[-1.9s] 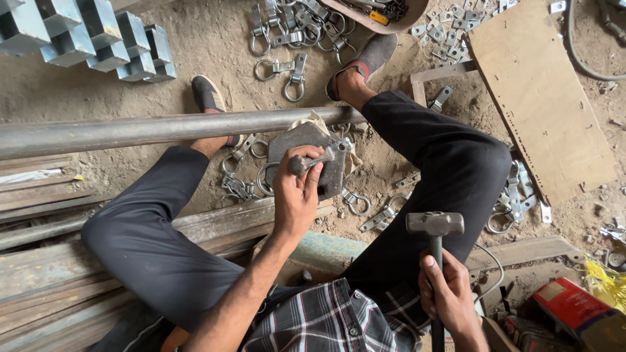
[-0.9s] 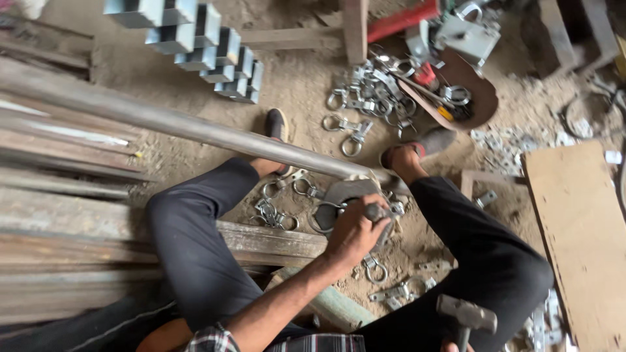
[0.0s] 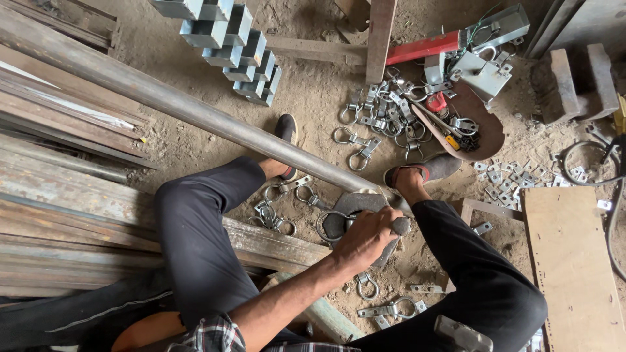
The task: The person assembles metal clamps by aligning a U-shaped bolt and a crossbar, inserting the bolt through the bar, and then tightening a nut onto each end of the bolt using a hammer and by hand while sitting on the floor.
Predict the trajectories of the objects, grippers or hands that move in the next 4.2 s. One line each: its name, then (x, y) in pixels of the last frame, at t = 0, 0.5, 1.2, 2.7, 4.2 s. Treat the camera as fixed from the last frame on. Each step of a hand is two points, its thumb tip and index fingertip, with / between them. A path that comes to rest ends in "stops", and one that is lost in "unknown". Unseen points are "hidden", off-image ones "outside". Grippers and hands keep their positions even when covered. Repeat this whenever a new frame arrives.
small sledge hammer with black handle: (462, 342) (462, 340) (462, 344) (444, 244) (440, 246)
silver ring clamp with flat strap: (354, 221) (353, 221) (354, 221) (354, 220) (371, 221)
left hand: (398, 234)/(398, 216) (397, 233)/(399, 216) (395, 233)/(398, 216) (400, 236)/(399, 222) (360, 236)/(364, 216)
right hand: (394, 174)/(399, 174) (397, 175)/(401, 174) (395, 176)/(399, 176) (413, 228)/(434, 231) (412, 229)/(428, 232)

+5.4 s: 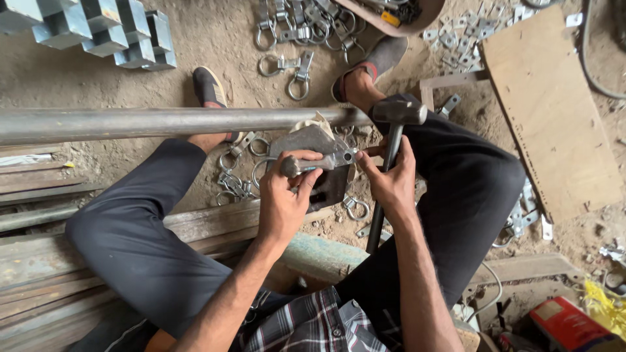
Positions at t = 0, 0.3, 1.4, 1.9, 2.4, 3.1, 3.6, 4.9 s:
small sledge hammer with black handle: (390, 158) (394, 156) (394, 158) (395, 157) (395, 161) (385, 210) outside (462, 254)
steel punch: (304, 165) (311, 172) (310, 169) (317, 171) (321, 170) (343, 164) (351, 157) (329, 161)
silver ring clamp with flat strap: (323, 161) (326, 161) (330, 163) (335, 161) (335, 161) (298, 176) (297, 172) (300, 180)
left hand: (320, 172)/(315, 159) (325, 173)/(321, 163) (327, 172)/(324, 159) (336, 170)/(331, 158) (339, 169)/(335, 157) (349, 171)/(345, 156) (350, 169)/(347, 152) (339, 169)/(339, 166)
right hand: (357, 153)/(379, 145) (360, 152)/(381, 144) (363, 155)/(383, 146) (363, 153)/(385, 146) (365, 151)/(385, 151) (375, 222)/(379, 212) (370, 237)/(381, 223) (463, 253)/(444, 260)

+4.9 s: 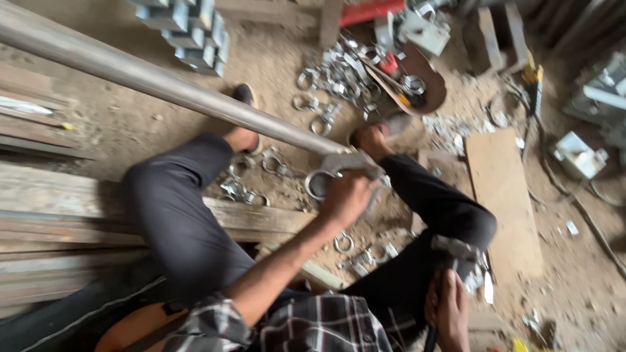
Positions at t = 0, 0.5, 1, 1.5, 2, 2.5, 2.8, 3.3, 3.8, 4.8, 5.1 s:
small sledge hammer with black handle: (451, 274) (446, 279) (448, 280) (448, 274) (448, 272) (443, 281) (449, 282) (445, 280) (449, 280) (429, 274) (436, 270)
steel punch: (370, 174) (285, 170) (291, 168) (310, 169) (338, 184) (358, 168) (356, 170) (357, 171) (354, 172) (379, 182) (379, 181)
silver ring clamp with flat strap: (339, 183) (347, 183) (343, 182) (346, 182) (349, 183) (353, 178) (355, 178) (356, 178) (359, 176) (337, 179) (344, 179)
left hand: (378, 181)/(374, 181) (311, 176)/(294, 170) (308, 175)/(298, 171) (317, 173)/(311, 174) (341, 179)/(344, 172) (368, 176)/(368, 170) (367, 176)/(366, 170) (367, 175)/(367, 171) (366, 176)/(364, 169) (379, 188)/(382, 174) (385, 188)/(388, 174)
right hand: (453, 273)/(435, 278) (450, 274)/(432, 280) (452, 274)/(433, 280) (452, 277)/(433, 278) (451, 278)/(432, 278) (447, 277)/(428, 279) (453, 277)/(433, 273) (451, 277)/(430, 274) (454, 275)/(433, 272) (434, 269)/(416, 270) (437, 272)/(423, 271)

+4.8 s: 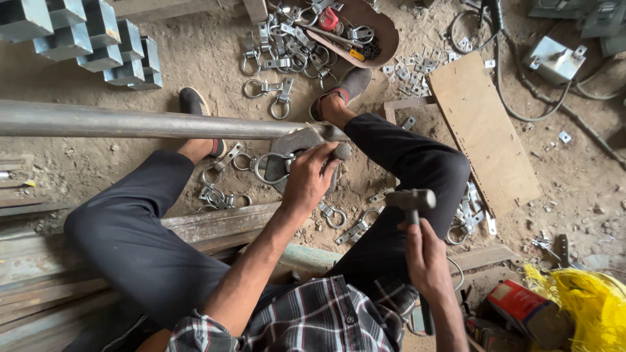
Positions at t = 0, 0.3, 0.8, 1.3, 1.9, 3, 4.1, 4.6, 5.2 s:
small sledge hammer with black handle: (414, 230) (421, 222) (429, 222) (430, 221) (431, 223) (429, 222) (429, 223) (429, 223) (404, 219)
steel punch: (337, 153) (337, 151) (347, 158) (353, 156) (353, 157) (314, 162) (311, 159) (319, 157) (323, 159)
silver ring clamp with flat strap: (293, 164) (302, 161) (301, 166) (300, 167) (301, 167) (313, 157) (317, 157) (319, 156) (296, 162)
left hand: (340, 159)/(338, 144) (345, 157)/(344, 142) (349, 165)/(346, 150) (352, 165)/(348, 150) (352, 164)/(348, 150) (325, 165)/(322, 156) (323, 162)/(319, 153) (330, 160)/(327, 150) (332, 160)/(332, 148)
right hand: (416, 224)/(401, 228) (421, 225)/(410, 226) (437, 225)/(419, 226) (435, 222)/(418, 225) (435, 226)/(422, 217) (437, 216)/(412, 213) (438, 218)/(411, 215) (439, 216)/(412, 214) (402, 217)/(392, 217)

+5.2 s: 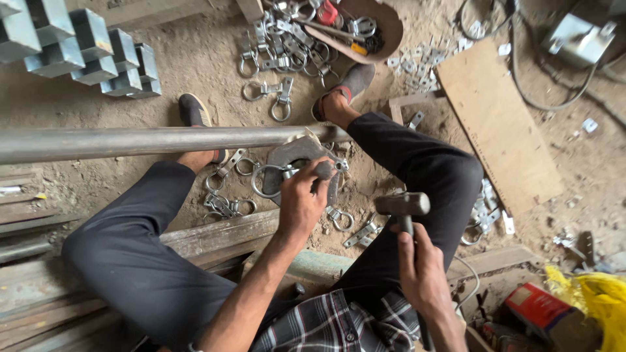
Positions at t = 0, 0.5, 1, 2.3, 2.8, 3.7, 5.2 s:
small sledge hammer with black handle: (407, 233) (388, 206) (447, 262) (435, 258) (410, 242) (435, 249) (372, 177)
steel punch: (321, 171) (340, 172) (302, 164) (315, 162) (338, 162) (292, 140) (261, 175)
silver ring clamp with flat strap: (293, 175) (294, 184) (306, 184) (298, 175) (293, 182) (307, 178) (316, 160)
left hand: (330, 172)/(330, 160) (343, 179)/(340, 166) (316, 166)/(317, 161) (328, 162)/(327, 157) (341, 170)/(336, 155) (306, 146)/(306, 144) (279, 176)/(275, 174)
right hand: (404, 232)/(394, 230) (373, 209)/(384, 204) (455, 258)/(431, 266) (444, 251)/(424, 257) (410, 239)/(399, 247) (446, 242)/(423, 253) (359, 181)/(366, 166)

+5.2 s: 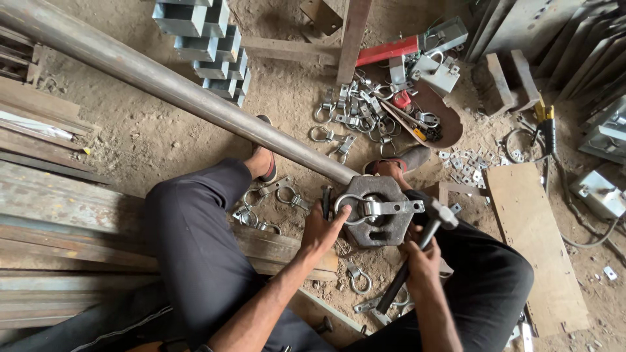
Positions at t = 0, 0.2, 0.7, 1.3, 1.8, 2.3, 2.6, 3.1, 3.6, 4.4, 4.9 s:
small sledge hammer with black handle: (422, 242) (415, 244) (413, 237) (414, 238) (413, 237) (412, 234) (413, 238) (407, 234) (403, 239) stops
steel punch: (327, 202) (326, 203) (325, 201) (326, 203) (315, 190) (313, 190) (307, 189) (308, 184) (390, 198) (393, 194) (404, 203)
hexagonal iron weight block: (375, 211) (372, 211) (370, 207) (373, 208) (369, 208) (371, 207) (372, 210) (366, 209) (362, 213) stops
left hand: (347, 208)/(336, 207) (347, 206)/(336, 203) (344, 203)/(329, 197) (348, 208)/(337, 205) (334, 193)/(330, 193) (339, 197)/(326, 191) (333, 193)/(322, 186) (322, 187)/(320, 184) (397, 202)/(399, 196) (403, 199)/(404, 196) (414, 211)/(414, 205)
right hand: (409, 242)/(418, 232) (399, 245)/(408, 231) (397, 237)/(403, 227) (399, 234)/(405, 224) (398, 236)/(403, 224) (397, 237)/(418, 213) (397, 236)/(426, 214) (396, 244)/(424, 214) stops

